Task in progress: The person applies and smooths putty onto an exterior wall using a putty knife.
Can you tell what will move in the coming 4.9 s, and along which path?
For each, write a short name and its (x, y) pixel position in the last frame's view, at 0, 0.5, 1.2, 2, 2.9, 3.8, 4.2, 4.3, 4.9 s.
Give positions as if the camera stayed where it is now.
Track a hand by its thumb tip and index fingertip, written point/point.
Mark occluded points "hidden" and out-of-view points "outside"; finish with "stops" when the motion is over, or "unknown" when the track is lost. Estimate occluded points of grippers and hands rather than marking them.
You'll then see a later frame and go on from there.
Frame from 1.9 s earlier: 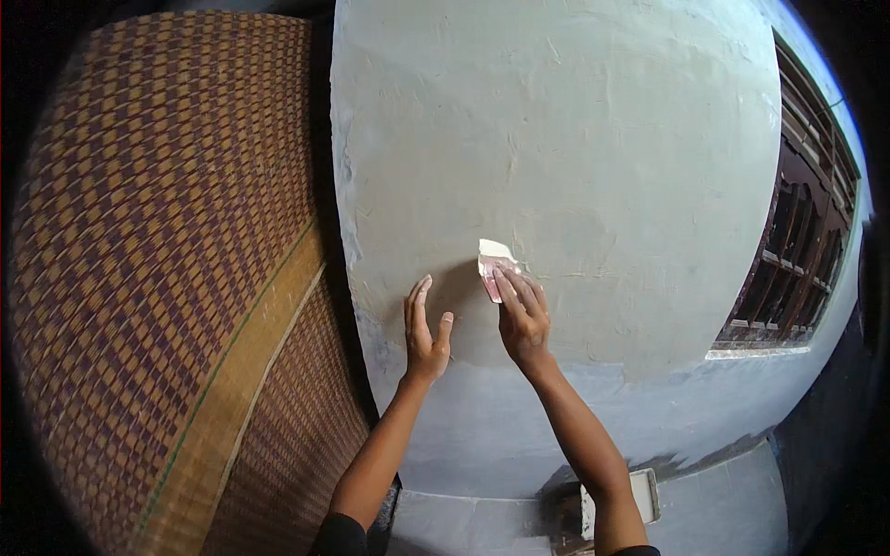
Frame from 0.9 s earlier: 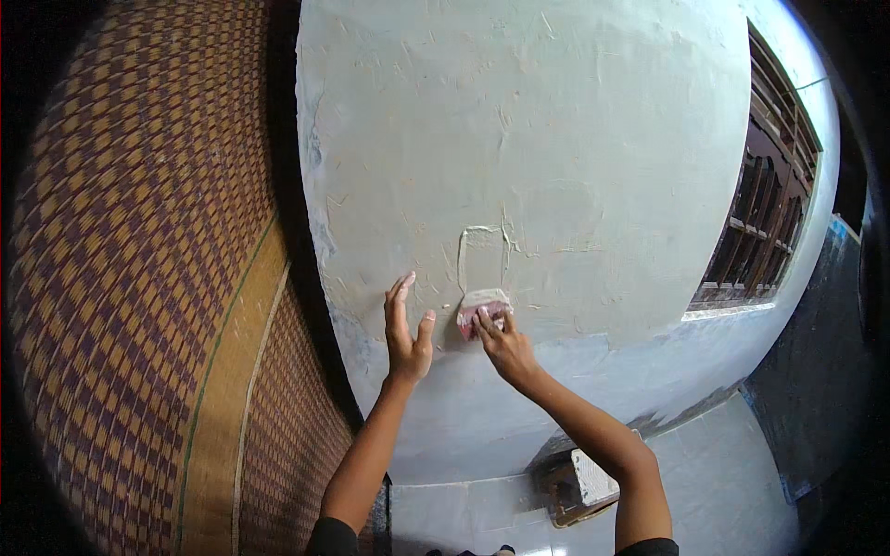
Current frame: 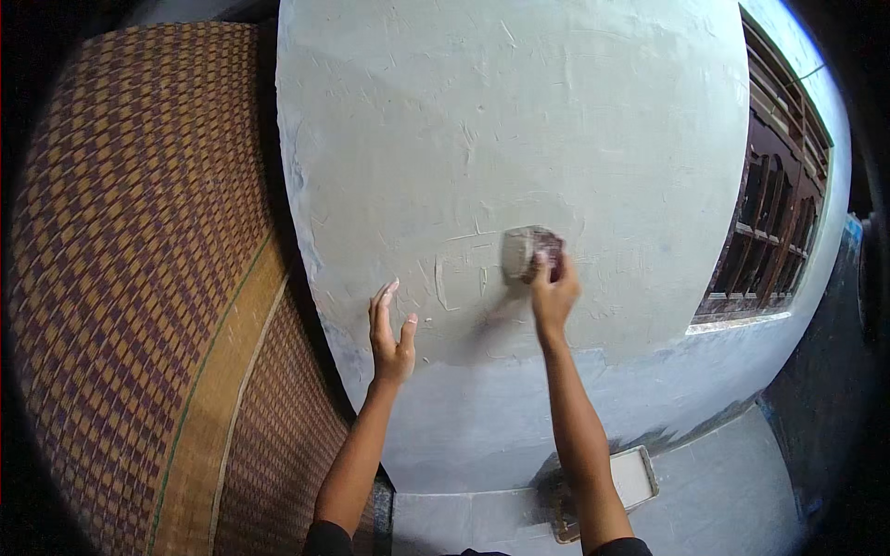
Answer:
reddish putty scraper: (531, 254) (502, 256) (603, 268) (605, 284) (490, 301) (521, 300) (578, 301) (482, 309) (618, 260)
left hand: (410, 318)/(393, 285) (424, 312)/(407, 279) (426, 316)/(403, 279) (425, 320)/(401, 286) (423, 323)/(400, 291) stops
right hand: (539, 257)/(543, 254) (519, 259)/(524, 253) (606, 272)/(609, 264) (607, 289)/(609, 282) (505, 305)/(509, 294) (538, 302)/(544, 295) (581, 307)/(587, 298) (504, 311)/(509, 301) (621, 265)/(623, 257)

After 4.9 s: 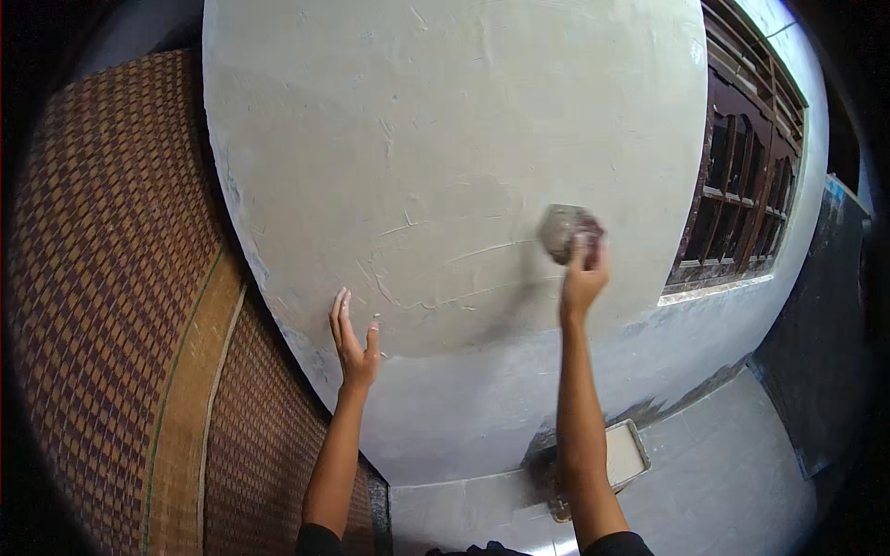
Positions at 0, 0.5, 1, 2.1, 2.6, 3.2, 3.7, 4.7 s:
reddish putty scraper: (570, 234) (590, 220) (533, 220) (550, 215) (563, 234) (592, 253) (580, 255) (473, 298)
left hand: (372, 323)/(347, 292) (355, 315)/(330, 285) (345, 324)/(320, 295) (311, 340)/(288, 312) unknown
right hand: (574, 239)/(577, 230) (584, 221)/(584, 215) (537, 221)/(539, 216) (544, 214)/(546, 206) (560, 234)/(564, 227) (592, 252)/(593, 246) (584, 258)/(587, 252) (495, 299)/(499, 289)

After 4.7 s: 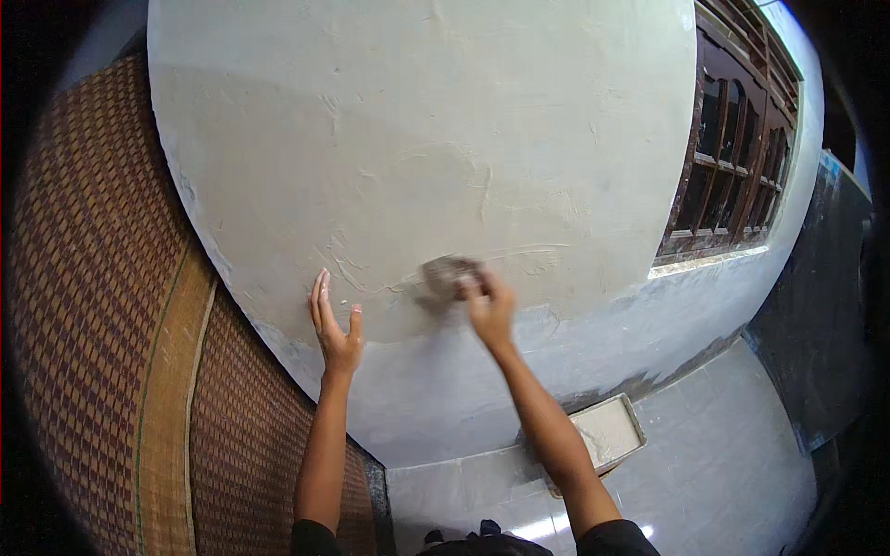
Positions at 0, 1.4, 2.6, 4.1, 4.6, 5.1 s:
reddish putty scraper: (452, 277) (564, 271) (404, 293) (362, 258) (337, 261) (359, 296)
left hand: (356, 306)/(327, 273) (365, 305)/(338, 271) (344, 318)/(318, 285) (319, 327)/(295, 294) (321, 325)/(296, 293) (326, 327)/(304, 294)
right hand: (476, 277)/(480, 266) (569, 275)/(574, 265) (423, 296)/(423, 283) (379, 263)/(381, 247) (379, 251)/(381, 241) (380, 293)/(385, 280)

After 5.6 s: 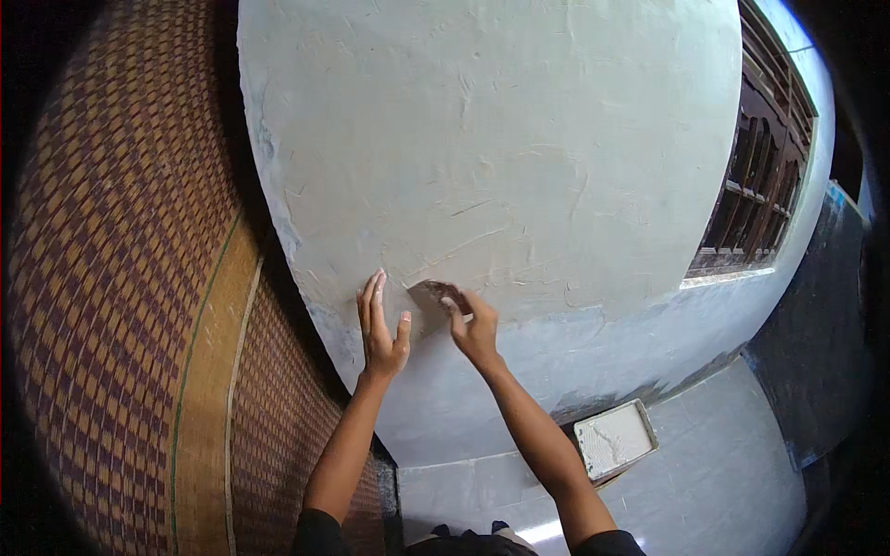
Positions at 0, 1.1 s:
reddish putty scraper: (435, 296) (449, 319)
right hand: (455, 297)/(462, 287) (472, 318)/(478, 306)

